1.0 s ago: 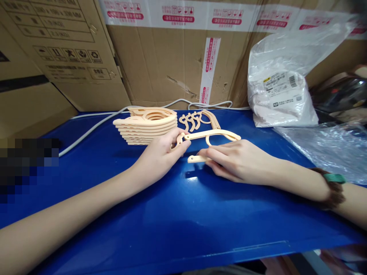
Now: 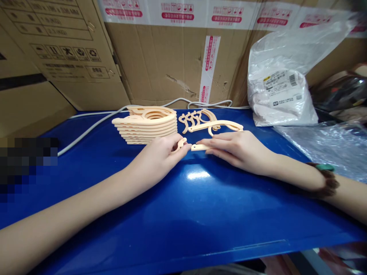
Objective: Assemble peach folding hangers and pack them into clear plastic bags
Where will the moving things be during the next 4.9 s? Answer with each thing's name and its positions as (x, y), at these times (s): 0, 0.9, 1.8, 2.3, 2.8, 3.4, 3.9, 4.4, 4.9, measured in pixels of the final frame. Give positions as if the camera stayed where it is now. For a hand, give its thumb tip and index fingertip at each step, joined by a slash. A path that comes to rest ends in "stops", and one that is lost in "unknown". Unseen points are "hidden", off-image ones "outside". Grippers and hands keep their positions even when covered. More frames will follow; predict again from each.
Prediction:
peach folding hanger: (219, 129) (218, 131) (220, 130) (218, 131) (218, 132) (215, 136) stops
small peach hanger clip: (181, 143) (185, 138) (184, 146) (183, 150) (186, 152) (187, 152) (183, 154) (182, 156) (182, 157)
left hand: (191, 145)/(178, 158) (193, 141)/(187, 151) (185, 147)/(178, 157) (197, 160)/(178, 160) (190, 157)/(179, 157) (191, 153)/(177, 154) (190, 156)/(178, 157) (188, 157)/(175, 160) (188, 157)/(176, 161)
right hand: (209, 152)/(199, 145) (212, 151)/(197, 143) (214, 152)/(196, 142) (206, 155)/(205, 151) (206, 157)/(200, 151) (206, 157)/(201, 153) (206, 157)/(206, 153) (205, 159)/(205, 156) (204, 159)/(207, 157)

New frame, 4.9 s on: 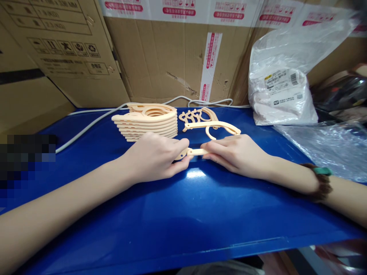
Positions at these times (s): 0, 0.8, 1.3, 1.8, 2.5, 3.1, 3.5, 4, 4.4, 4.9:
peach folding hanger: (215, 131) (215, 131) (212, 133) (208, 135) (210, 138) (214, 143) (215, 141) (219, 149) stops
small peach hanger clip: (182, 154) (182, 157) (182, 152) (184, 153) (187, 159) (190, 164) (185, 160) (177, 147) (196, 149) (203, 151)
left hand: (189, 155)/(176, 158) (189, 157)/(175, 162) (188, 151)/(177, 156) (189, 155)/(178, 159) (188, 150)/(179, 151) (194, 168)/(188, 168) (185, 161)/(186, 161) (185, 173)/(184, 178) (187, 168)/(199, 168) (191, 165)/(203, 166)
right hand: (205, 157)/(207, 155) (205, 158)/(205, 155) (206, 153)/(208, 150) (208, 151)/(206, 147) (216, 132)/(218, 140) (216, 129)/(211, 136) (216, 131)/(214, 137) (213, 133)/(214, 138) (214, 133)/(214, 138) (215, 131)/(212, 133)

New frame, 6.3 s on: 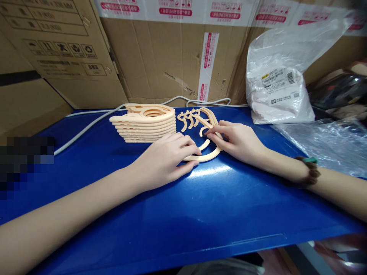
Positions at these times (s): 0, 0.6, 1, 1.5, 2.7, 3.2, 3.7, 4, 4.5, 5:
peach folding hanger: (212, 145) (212, 145) (211, 146) (210, 146) (203, 147) (200, 150) (190, 161) (189, 159) (185, 162) (183, 161)
small peach hanger clip: (200, 148) (201, 150) (202, 152) (200, 156) (194, 146) (195, 140) (195, 147) (196, 149) (192, 148) (191, 146)
left hand: (197, 161)/(200, 157) (198, 160)/(202, 159) (199, 161)/(205, 158) (199, 161)/(205, 157) (192, 156)/(195, 141) (189, 153)/(195, 134) (191, 151)/(190, 148) (187, 152)/(188, 153) (179, 150)/(177, 156) (176, 145)/(175, 156)
right hand: (209, 137)/(206, 137) (208, 137)/(204, 138) (209, 138)/(204, 138) (208, 139)/(203, 138) (203, 153)/(208, 151) (204, 156)/(205, 152) (201, 173)/(196, 169) (204, 157)/(208, 154) (207, 161)/(214, 164) (196, 117)/(195, 118)

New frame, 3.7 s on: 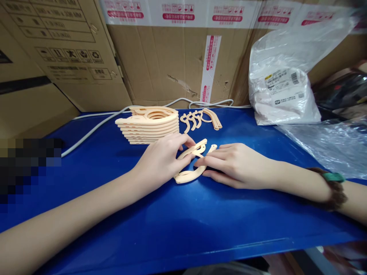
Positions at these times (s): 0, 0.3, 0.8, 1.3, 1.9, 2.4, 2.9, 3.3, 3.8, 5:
peach folding hanger: (194, 163) (193, 161) (189, 163) (187, 163) (186, 164) (186, 163) (187, 164) (187, 164) (187, 163) (195, 159)
small peach hanger clip: (185, 121) (185, 121) (185, 121) (185, 121) (185, 121) (184, 121) (185, 121) (185, 121) (194, 106) (224, 142)
left hand: (195, 153)/(194, 149) (191, 153)/(191, 155) (183, 152)/(181, 158) (180, 147)/(179, 157) (179, 146)/(179, 155) (179, 147)/(179, 155) (178, 148)/(179, 156) (177, 149)/(179, 156) (179, 148)/(180, 155) (207, 173)/(203, 173)
right hand: (206, 175)/(200, 170) (208, 159)/(211, 156) (212, 163)/(218, 166) (200, 119)/(198, 119) (177, 121)/(182, 118) (176, 120)/(183, 115) (179, 119)/(177, 115) (180, 119)/(177, 113) (197, 113)/(191, 108) (222, 139)/(222, 146)

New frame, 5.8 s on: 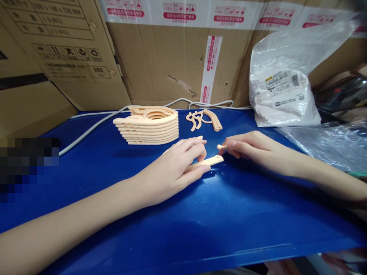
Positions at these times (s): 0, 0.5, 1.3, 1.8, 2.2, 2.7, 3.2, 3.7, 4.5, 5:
peach folding hanger: (195, 157) (194, 156) (193, 156) (194, 156) (194, 156) (194, 157) (194, 157) (194, 158) (197, 161) (201, 169)
small peach hanger clip: (228, 148) (227, 152) (226, 154) (226, 155) (227, 152) (226, 157) (226, 158) (226, 159) (231, 164) (232, 167)
left hand: (209, 167)/(201, 169) (208, 164)/(204, 163) (208, 166)/(207, 169) (207, 163)/(207, 163) (208, 164)/(207, 165) (207, 166)/(207, 166) (207, 165)/(206, 169) (208, 166)/(207, 170) (209, 169)/(205, 173) (210, 168)/(206, 174)
right hand: (226, 143)/(227, 160) (218, 159)/(225, 170) (218, 160)/(212, 164) (216, 158)/(229, 168) (215, 155)/(228, 169) (218, 161)/(232, 167) (219, 161)/(230, 164) (219, 161)/(230, 164) (220, 165)/(234, 172) (222, 173)/(248, 179)

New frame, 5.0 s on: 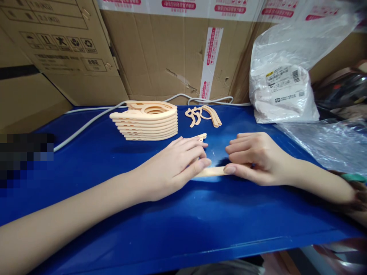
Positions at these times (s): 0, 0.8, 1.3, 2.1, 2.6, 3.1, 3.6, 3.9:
peach folding hanger: (201, 164) (198, 168) (199, 165) (197, 171) (198, 171) (200, 164) stops
small peach hanger clip: (231, 162) (232, 168) (227, 160) (213, 177) (216, 177) (220, 166) (215, 162) (213, 157)
left hand: (210, 162)/(205, 169) (202, 158)/(200, 147) (201, 155)/(200, 147) (199, 157)/(200, 150) (199, 159)/(201, 151) (203, 164)/(203, 152) (191, 147)/(204, 149) (187, 149)/(204, 152)
right hand: (222, 168)/(248, 174) (220, 203)/(236, 182) (218, 189)/(213, 165) (219, 203)/(206, 179) (217, 198)/(205, 182) (220, 177)/(208, 174) (220, 171)/(210, 164) (222, 163)/(211, 158)

